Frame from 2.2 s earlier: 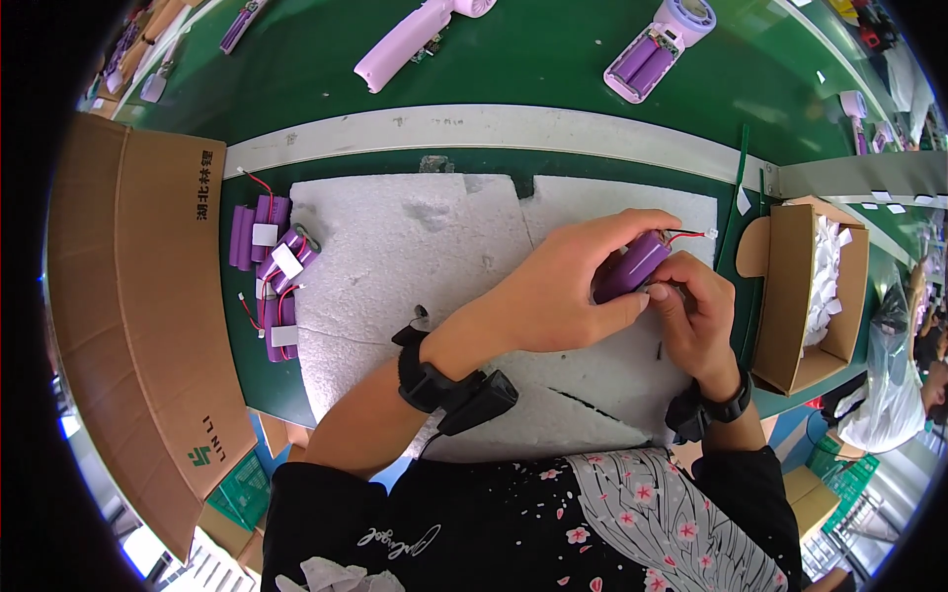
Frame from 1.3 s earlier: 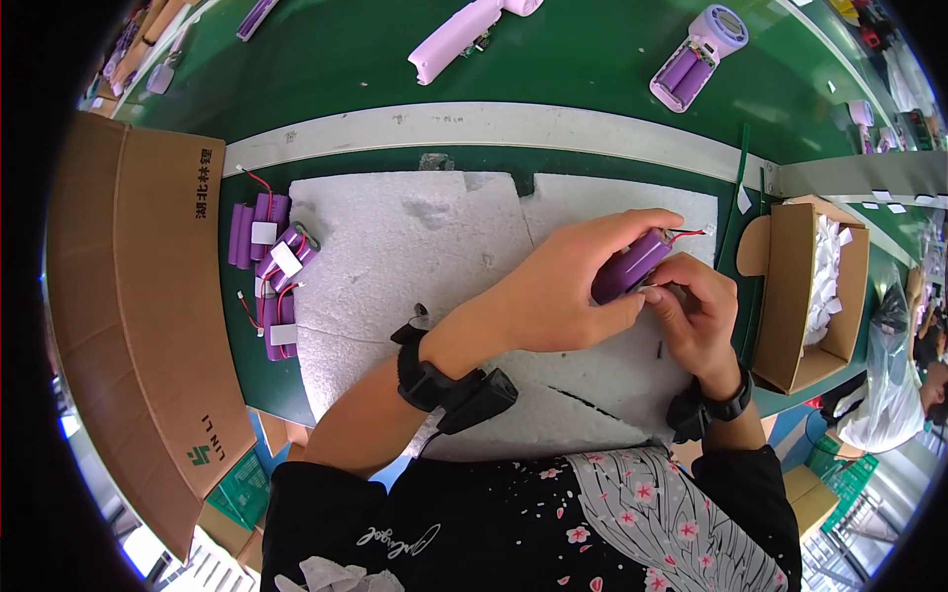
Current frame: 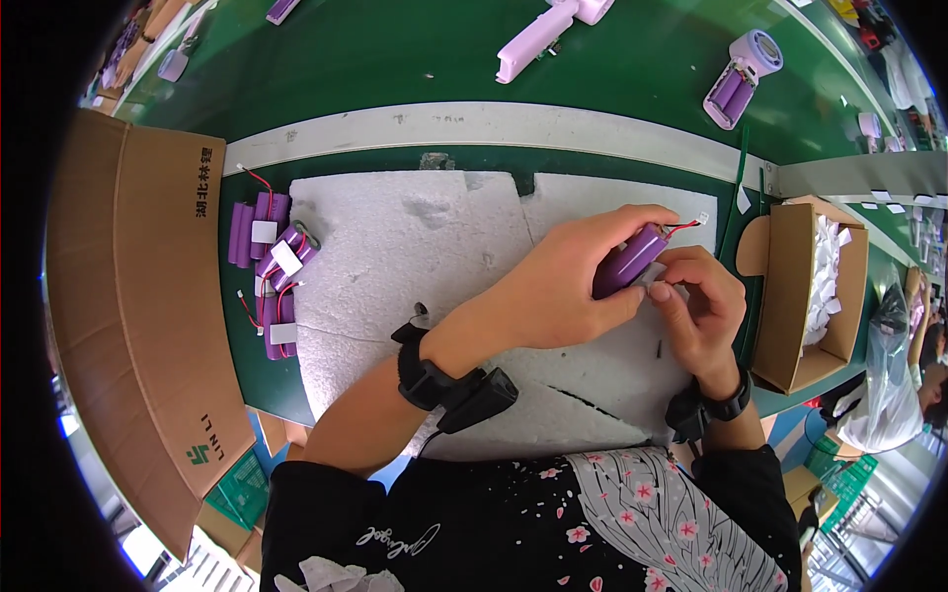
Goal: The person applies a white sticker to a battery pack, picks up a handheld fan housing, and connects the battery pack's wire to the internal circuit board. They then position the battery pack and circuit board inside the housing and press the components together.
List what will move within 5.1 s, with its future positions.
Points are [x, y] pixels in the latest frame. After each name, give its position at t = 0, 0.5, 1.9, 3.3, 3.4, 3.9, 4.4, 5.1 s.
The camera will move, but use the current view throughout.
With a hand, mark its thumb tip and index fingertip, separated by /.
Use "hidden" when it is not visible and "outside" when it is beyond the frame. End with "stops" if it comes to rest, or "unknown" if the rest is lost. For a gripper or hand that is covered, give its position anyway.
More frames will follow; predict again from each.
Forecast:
purple battery pack: [631, 260] [635, 264] [484, 134] [649, 303] [623, 311] [621, 354] [614, 352] [609, 352]
lilac handheld fan housing: [550, 30] [550, 30] [637, 110] [574, 301] [578, 290] [573, 300] stops
left hand: [632, 298]/[669, 219] [637, 307]/[676, 223] [485, 123]/[485, 96] [568, 313]/[570, 269] [557, 318]/[562, 276] [552, 344]/[554, 313] [542, 342]/[563, 319] [543, 340]/[556, 333]
right hand: [647, 286]/[662, 276] [645, 285]/[657, 276] [658, 157]/[672, 139] [600, 329]/[617, 278] [594, 325]/[610, 294] [591, 336]/[600, 319] [587, 336]/[588, 329] [586, 338]/[585, 325]

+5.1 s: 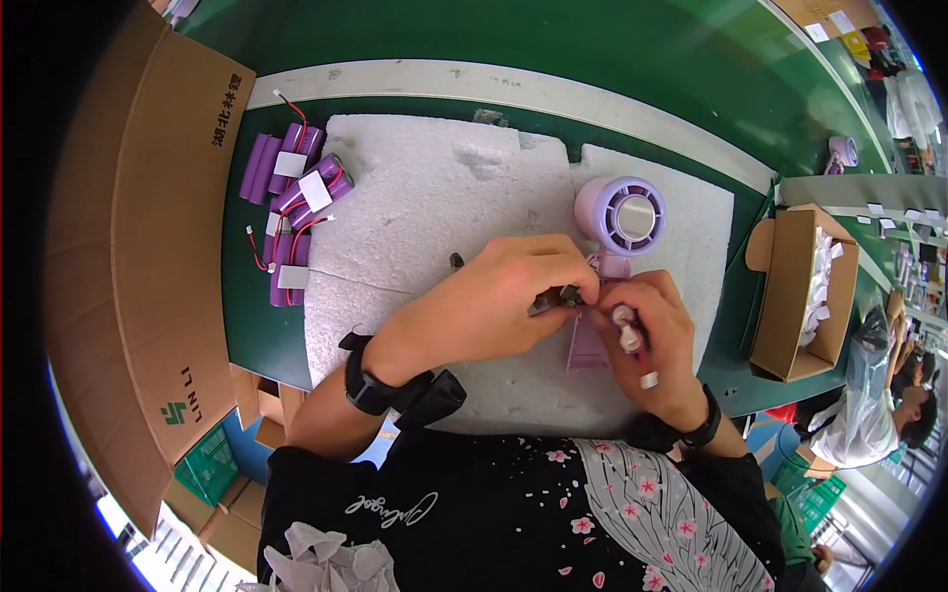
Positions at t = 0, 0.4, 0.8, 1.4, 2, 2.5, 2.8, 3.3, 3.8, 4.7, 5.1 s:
purple battery pack: [630, 330] [652, 295] [660, 294] [652, 295] [652, 296] [651, 297] [650, 298] [642, 306] stops
left hand: [567, 313]/[583, 305] [560, 309]/[579, 302] [576, 307]/[579, 292] [568, 312]/[588, 291] [560, 315]/[587, 276] [566, 311]/[579, 271] [565, 310]/[580, 273] [564, 301]/[597, 275] [567, 293]/[594, 269] stops
right hand: [605, 316]/[610, 300] [632, 296]/[632, 280] [614, 312]/[626, 303] [607, 315]/[603, 293] [603, 319]/[599, 300] unknown

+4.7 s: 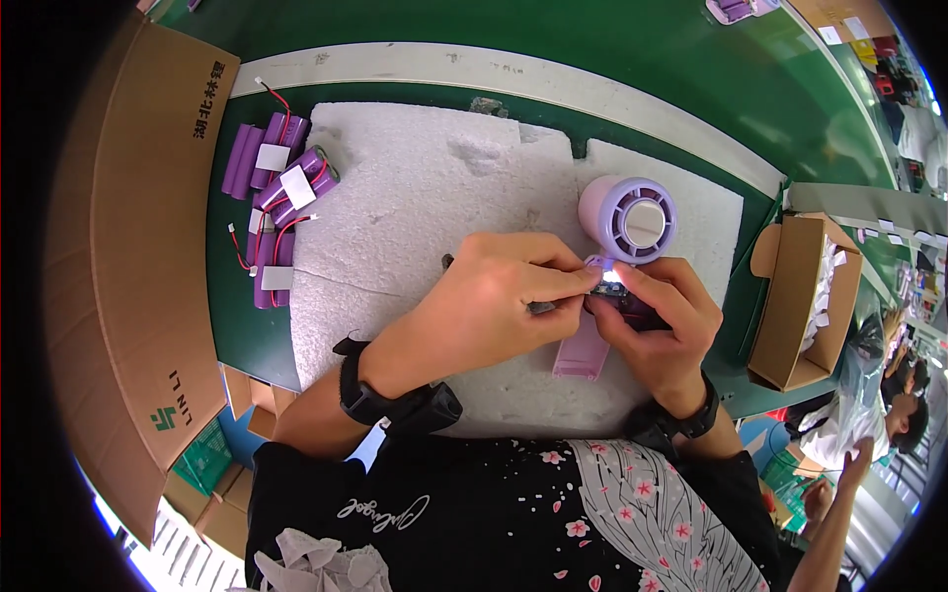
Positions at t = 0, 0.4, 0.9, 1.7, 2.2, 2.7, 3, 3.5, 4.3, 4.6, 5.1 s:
purple battery pack: [640, 312] [644, 309] [657, 317] [651, 330] [655, 323] [654, 318] [649, 313] [636, 327] [673, 334] [664, 348] [575, 356]
lilac handheld fan housing: [610, 266] [611, 265] [613, 267] [616, 269] [615, 271] [609, 268] [608, 268] [597, 246] stops
left hand: [568, 295]/[594, 278] [570, 297]/[597, 274] [574, 306]/[609, 272] [572, 312]/[621, 267] [568, 297]/[620, 264] [568, 281]/[616, 268] [570, 290]/[614, 285] [566, 282]/[604, 262] stops
right hand: [600, 303]/[618, 264] [603, 302]/[621, 267] [618, 309]/[628, 284] [621, 311]/[624, 290] [619, 308]/[624, 285] [623, 296]/[633, 279] [610, 316]/[630, 287] [608, 367]/[617, 310] [705, 409]/[632, 265] [693, 423]/[632, 271] [584, 399]/[578, 324]

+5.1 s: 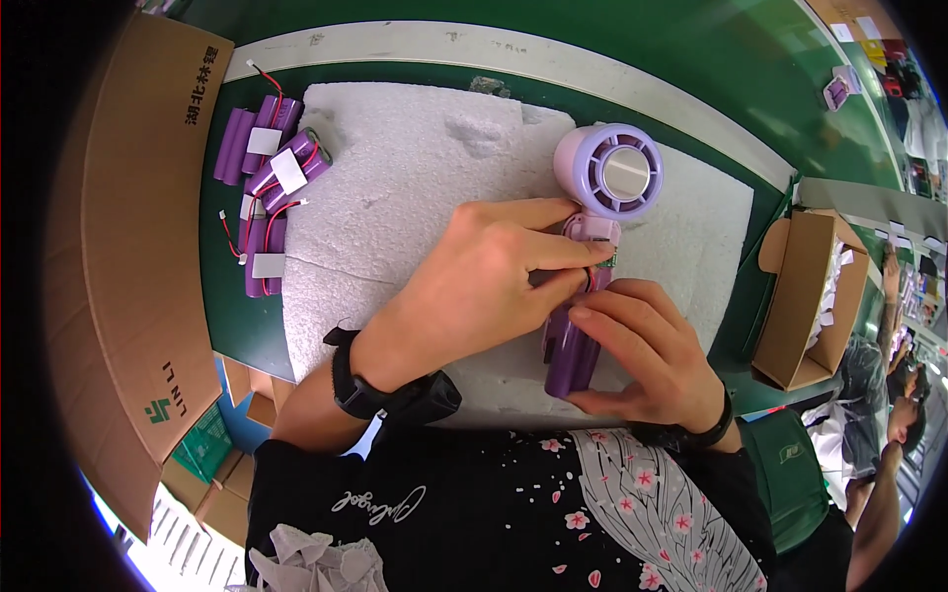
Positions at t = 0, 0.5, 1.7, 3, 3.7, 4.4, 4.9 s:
purple battery pack: [573, 349] [568, 335] [581, 320] [575, 310] [581, 332] outside outside
lilac handheld fan housing: [595, 231] [596, 231] [597, 233] [602, 232] [603, 257] outside outside
purple battery pack: [287, 170] [287, 170] [287, 170] [287, 170] [287, 170] [287, 170] [310, 168]
lilac handheld fan housing: hidden hidden [787, 4] [787, 4] [787, 4] [785, 21] outside
left hand: [564, 274]/[599, 248] [569, 272]/[599, 246] [570, 274]/[607, 252] [572, 309]/[609, 251] [577, 317]/[613, 267] [376, 179]/[361, 117] [349, 168]/[318, 117]
right hand: [582, 392]/[577, 316] [581, 371]/[578, 310] [597, 362]/[601, 320] [581, 326]/[602, 277] [588, 351]/[589, 302] [770, 32]/[808, 28] [811, 16]/[824, 3]

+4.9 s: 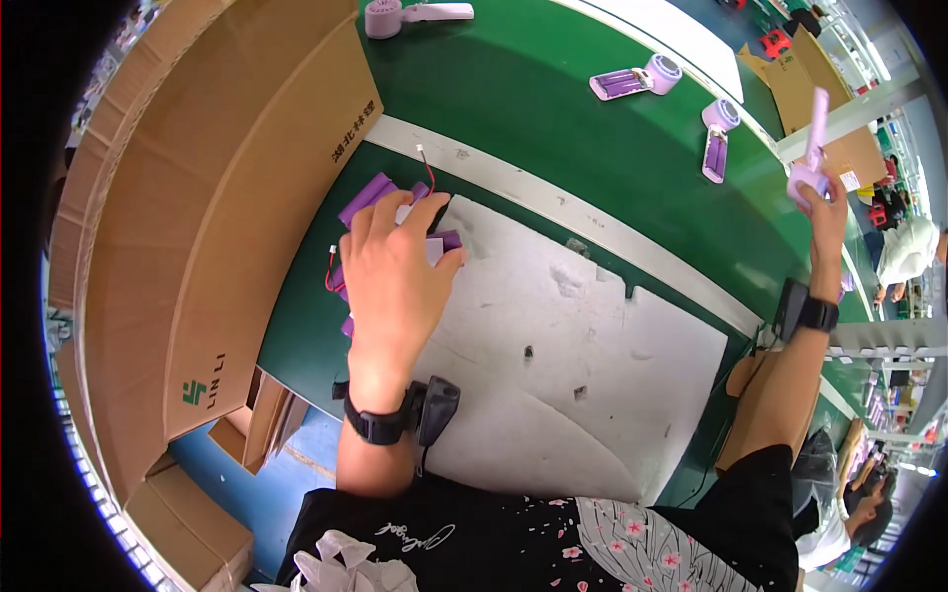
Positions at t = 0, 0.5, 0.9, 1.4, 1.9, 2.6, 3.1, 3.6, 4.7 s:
purple battery pack: [430, 247] [433, 211] [539, 355] [575, 333] hidden hidden hidden hidden [633, 406]
lilac handheld fan housing: [813, 152] [625, 379] [655, 342] [655, 342] [615, 356] [615, 374] stops
left hand: [449, 258]/[441, 208] [448, 238]/[442, 192] [536, 357]/[522, 276] [546, 292]/[537, 291] [533, 364]/[565, 327] [562, 402]/[581, 385] [579, 401]/[598, 383] [557, 388]/[585, 384] [586, 390]/[582, 386]
right hand: [801, 189]/[814, 174] [656, 357]/[627, 346] [567, 408]/[609, 337] [604, 381]/[596, 327] [621, 334]/[600, 340] [591, 406]/[597, 392] [594, 408]/[602, 395] [588, 405]/[593, 396] [605, 398]/[616, 380]

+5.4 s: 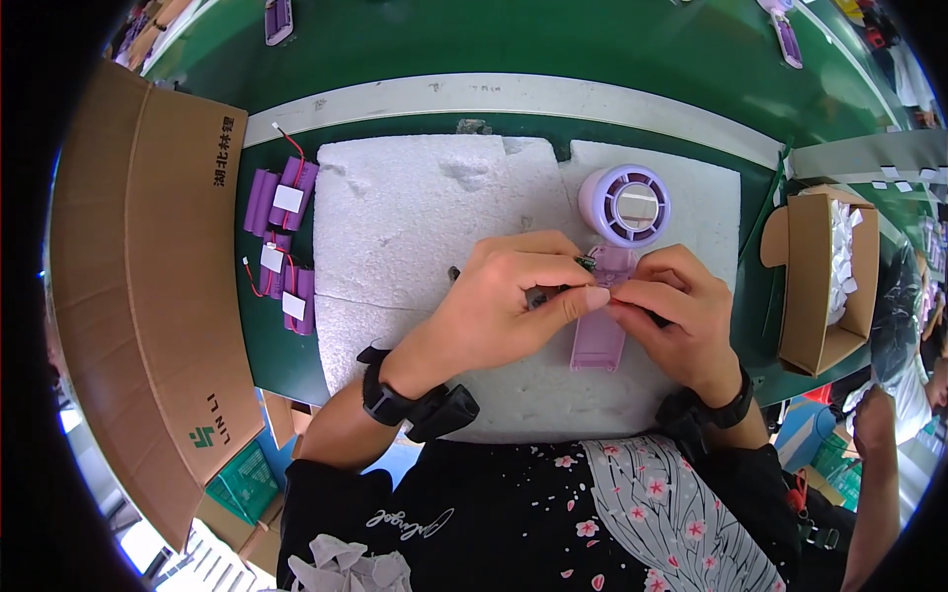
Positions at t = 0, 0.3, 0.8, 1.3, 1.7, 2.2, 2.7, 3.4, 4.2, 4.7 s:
purple battery pack: [659, 314] [657, 334] [660, 341] [663, 348] [668, 346] [664, 338] [659, 310] [653, 308] [657, 316] [659, 315]
left hand: [588, 309]/[591, 286] [578, 310]/[600, 282] [576, 310]/[597, 281] [573, 306]/[593, 287] [578, 307]/[597, 297] [580, 298]/[610, 266] [582, 293]/[615, 246] [578, 292]/[600, 273] [587, 305]/[610, 263] [580, 298]/[610, 263]
right hand: [614, 306]/[617, 291] [617, 307]/[619, 289] [617, 314]/[619, 299] [620, 316]/[618, 302] [625, 312]/[623, 297] [624, 308]/[623, 293] [612, 296]/[623, 260] [613, 295]/[619, 254] [627, 293]/[633, 271] [629, 299]/[630, 275]

